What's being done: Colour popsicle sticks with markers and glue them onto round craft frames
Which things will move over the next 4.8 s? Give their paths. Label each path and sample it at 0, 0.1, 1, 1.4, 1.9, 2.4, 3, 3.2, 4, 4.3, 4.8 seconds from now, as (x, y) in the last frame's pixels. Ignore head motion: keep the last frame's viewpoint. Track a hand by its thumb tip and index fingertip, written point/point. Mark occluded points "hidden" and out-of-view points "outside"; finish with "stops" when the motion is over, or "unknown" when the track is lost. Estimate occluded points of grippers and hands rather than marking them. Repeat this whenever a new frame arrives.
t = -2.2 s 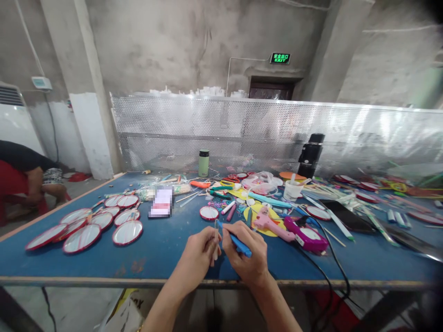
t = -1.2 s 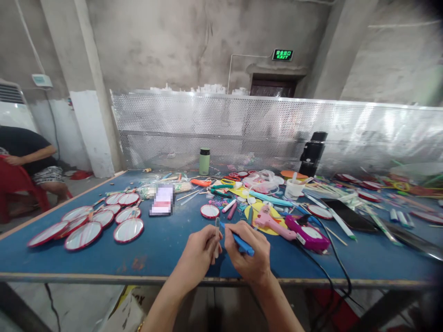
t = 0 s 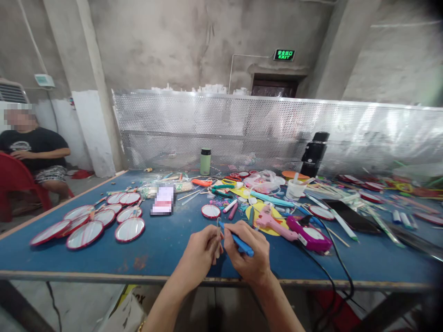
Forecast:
wooden popsicle stick: (218, 237) (219, 237) (218, 237) (218, 238) (218, 238) (218, 237) (218, 239) (219, 239) (218, 234) (214, 229) (217, 238)
blue marker: (239, 242) (239, 242) (242, 247) (238, 248) (239, 247) (242, 247) (240, 245) (263, 239) (240, 218) stops
left hand: (221, 236)/(220, 247) (221, 236)/(221, 247) (221, 236)/(220, 247) (220, 236)/(217, 249) (220, 236)/(218, 249) (221, 236)/(220, 248) (223, 236)/(223, 246) (224, 237)/(225, 244) (222, 236)/(221, 247) (222, 238)/(220, 237) (226, 244)/(222, 244)
right hand: (227, 233)/(223, 231) (228, 233)/(223, 231) (229, 237)/(226, 239) (226, 238)/(223, 240) (227, 238)/(224, 239) (229, 236)/(225, 238) (229, 237)/(225, 234) (250, 227)/(244, 218) (238, 207)/(239, 205) (241, 191)/(240, 195) (233, 210)/(232, 200)

